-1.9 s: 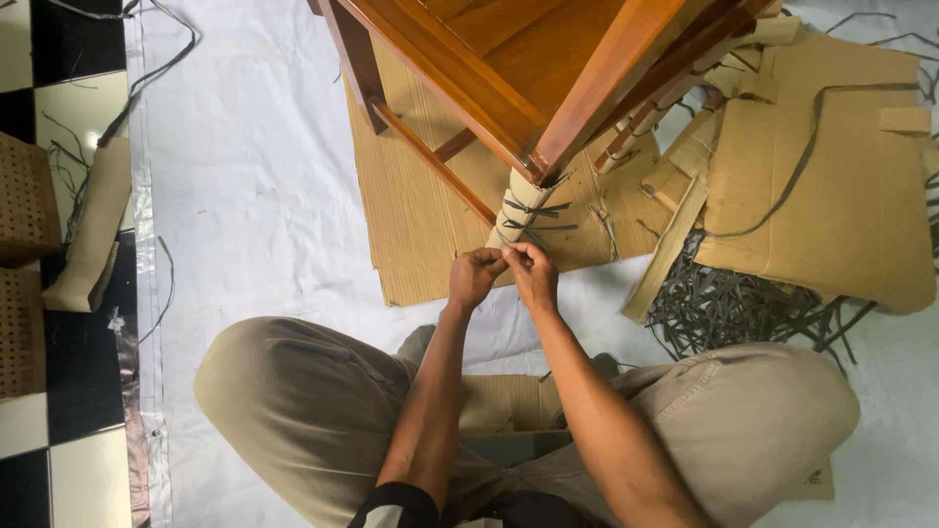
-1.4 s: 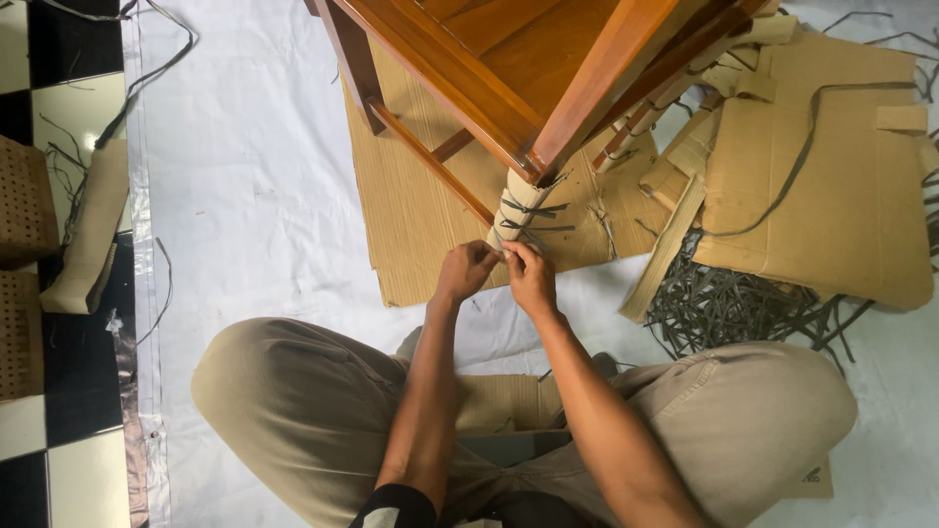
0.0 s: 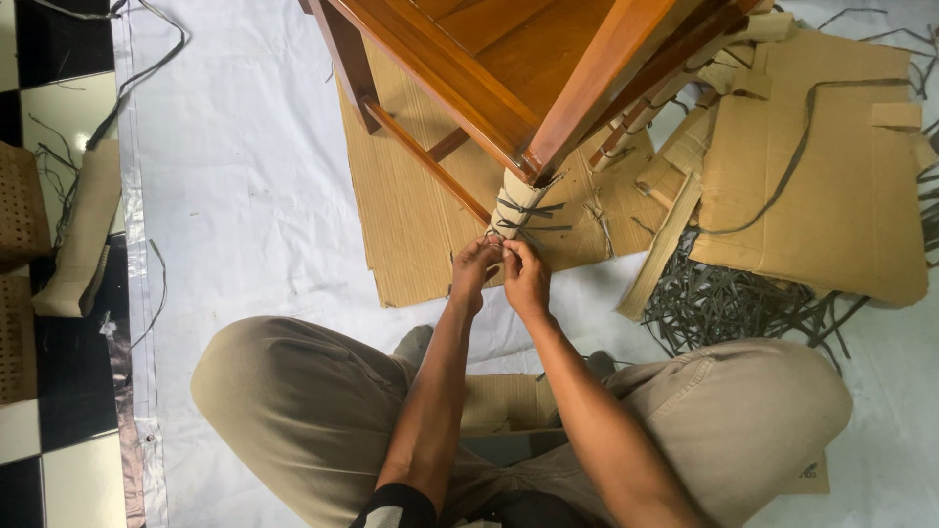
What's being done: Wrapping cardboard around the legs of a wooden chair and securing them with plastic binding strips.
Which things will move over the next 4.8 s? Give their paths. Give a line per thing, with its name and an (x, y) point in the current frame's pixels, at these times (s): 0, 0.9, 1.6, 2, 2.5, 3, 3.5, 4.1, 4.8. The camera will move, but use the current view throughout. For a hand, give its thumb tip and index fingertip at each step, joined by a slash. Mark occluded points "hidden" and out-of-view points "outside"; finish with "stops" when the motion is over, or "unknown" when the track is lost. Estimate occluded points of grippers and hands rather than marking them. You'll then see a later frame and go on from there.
left hand: (500, 247)/(499, 240) (485, 239)/(486, 252) (476, 229)/(478, 235) (486, 240)/(483, 248) (503, 248)/(500, 254) (500, 236)/(497, 242) stops
right hand: (506, 252)/(503, 245) (509, 247)/(510, 240) (518, 244)/(521, 237) (506, 251)/(504, 246) (505, 251)/(496, 235) (507, 250)/(504, 244) stops

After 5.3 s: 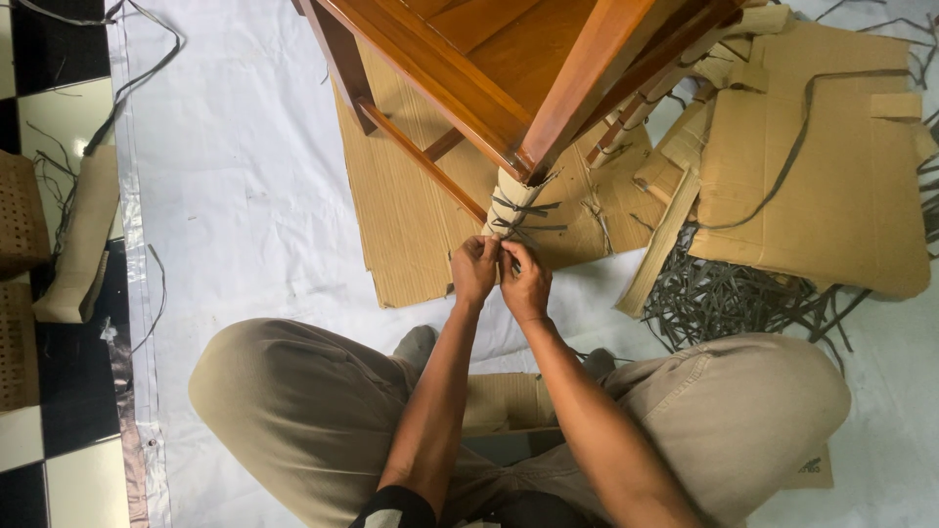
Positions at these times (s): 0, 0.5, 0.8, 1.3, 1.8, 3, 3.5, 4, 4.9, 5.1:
left hand: (495, 236)/(497, 247) (490, 230)/(501, 246) (493, 240)/(495, 240) (497, 248)/(498, 249) (493, 239)/(494, 241) (494, 237)/(496, 238) (498, 240)/(497, 237) (507, 261)/(509, 261) (544, 332)/(545, 331) (546, 331)/(547, 331)
right hand: (502, 252)/(500, 246) (495, 254)/(497, 248) (500, 250)/(500, 245) (500, 252)/(500, 245) (508, 244)/(511, 243) (542, 236)/(546, 238) (573, 236)/(561, 239) (570, 256)/(551, 259) (638, 336)/(638, 331) (638, 337)/(636, 329)

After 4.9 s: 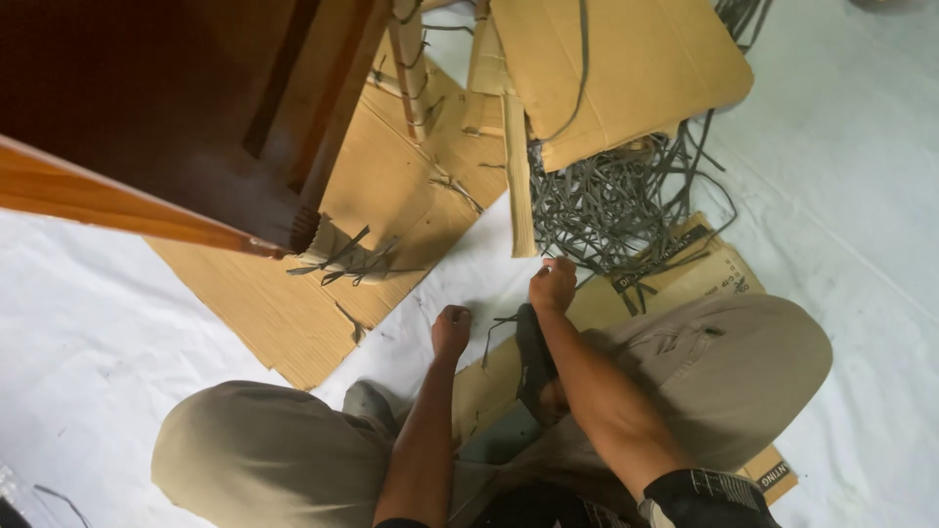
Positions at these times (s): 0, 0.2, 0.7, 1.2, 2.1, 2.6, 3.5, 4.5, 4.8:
black plastic binding strip: hidden (560, 248) (500, 273) (411, 288) (400, 311) (398, 263) (389, 272) (378, 284) (372, 284)
left hand: (465, 316)/(467, 314) (466, 314)/(469, 312) (463, 303)/(464, 304) (412, 299)/(418, 296) (393, 322)/(399, 318) (334, 301)/(331, 288) (338, 301)/(336, 275) (375, 282)/(379, 285) (375, 285)/(377, 288)
right hand: (545, 269)/(543, 264) (546, 269)/(541, 262) (494, 278)/(494, 267) (424, 330)/(421, 323) (390, 256)/(383, 266) (394, 248)/(401, 247) (455, 253)/(442, 245) (387, 283)/(388, 280) (376, 292)/(375, 296)

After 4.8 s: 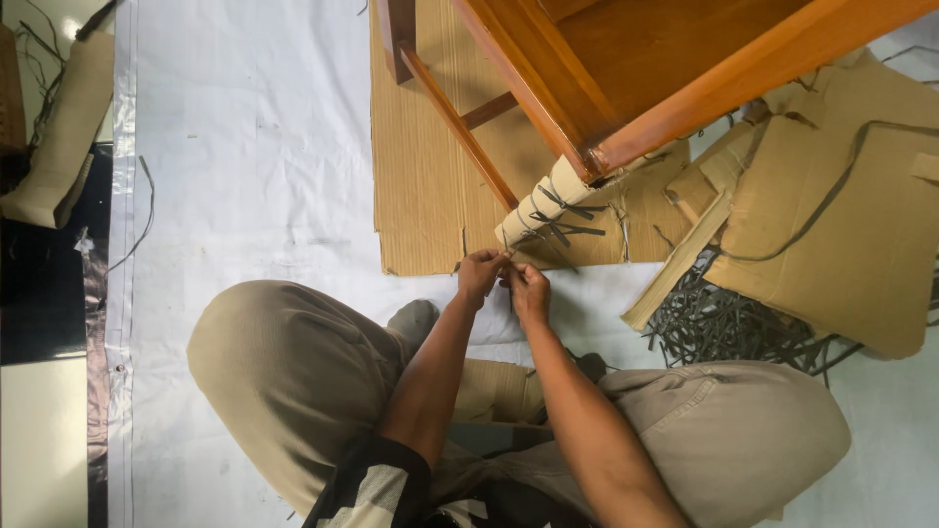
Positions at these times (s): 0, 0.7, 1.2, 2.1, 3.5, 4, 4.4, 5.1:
left hand: (508, 258)/(504, 260) (510, 268)/(509, 263) (506, 268)/(505, 262) (505, 244)/(506, 249) (502, 264)/(503, 260) (495, 252)/(492, 254) (488, 248)/(489, 246) (493, 257)/(501, 255)
right hand: (508, 264)/(503, 267) (510, 254)/(514, 253) (511, 262)/(510, 252) (513, 259)/(513, 258) (515, 265)/(510, 257) (532, 256)/(533, 253) (535, 255)/(537, 256) (506, 259)/(507, 244)

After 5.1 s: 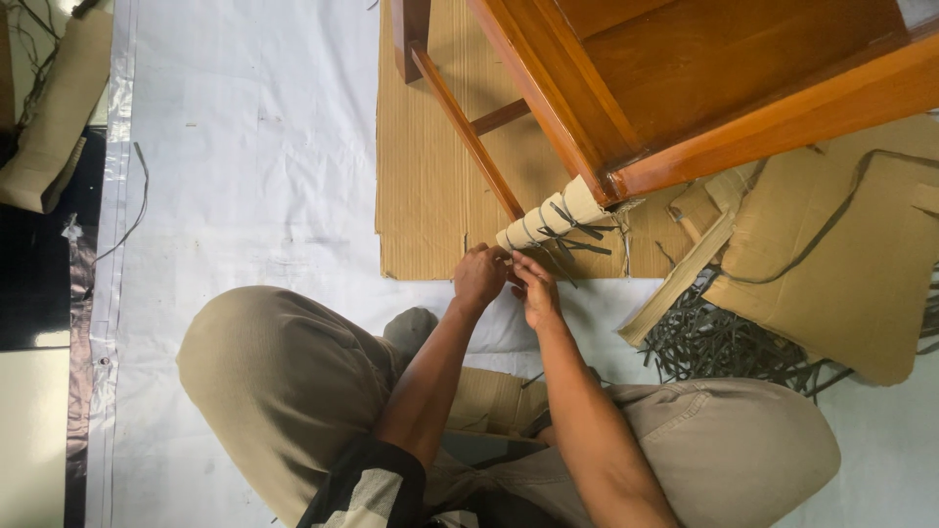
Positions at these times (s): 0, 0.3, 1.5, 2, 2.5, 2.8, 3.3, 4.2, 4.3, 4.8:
right hand: (512, 266)/(514, 250) (515, 268)/(513, 252) (514, 262)/(512, 258) (518, 258)/(520, 255) (512, 260)/(513, 254) (517, 262)/(513, 255) (517, 259)/(510, 251) (519, 258)/(520, 251) (520, 257)/(522, 250) (526, 259)/(533, 259)

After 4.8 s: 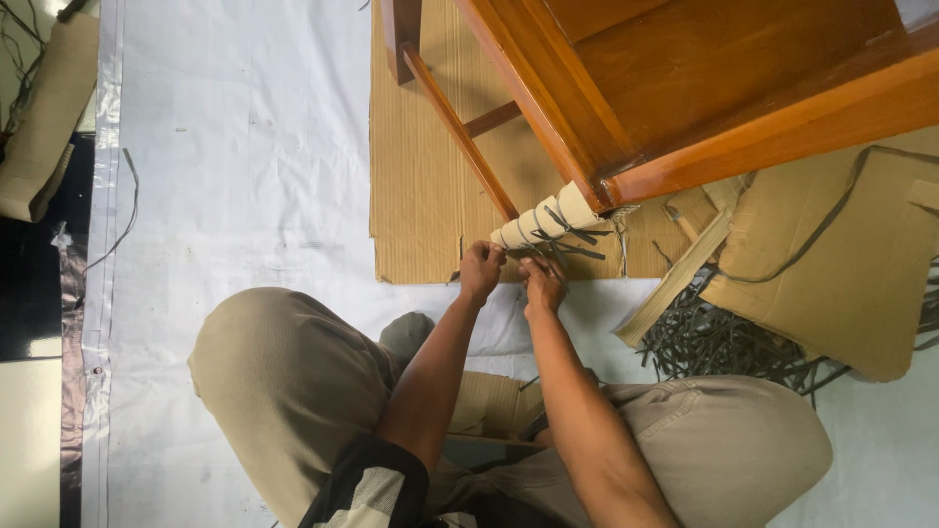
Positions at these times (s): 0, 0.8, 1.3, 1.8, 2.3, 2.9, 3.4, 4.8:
wooden chair: (662, 84) (662, 84) (662, 84) (658, 57) (674, 33) (663, 11) (677, 4) (637, 49)
black plastic binding strip: (511, 251) (521, 259) (570, 259) (570, 259) (570, 259) (570, 259) (570, 259) hidden
left hand: (498, 246)/(500, 253) (491, 241)/(495, 247) (477, 160)/(486, 170) outside outside outside outside (547, 92)/(506, 100)
right hand: (525, 258)/(532, 258) (544, 269)/(551, 266) (621, 270)/(624, 264) (835, 153)/(849, 83) (652, 136)/(773, 92) (660, 124)/(768, 84) (728, 94)/(815, 37) (859, 115)/(867, 117)

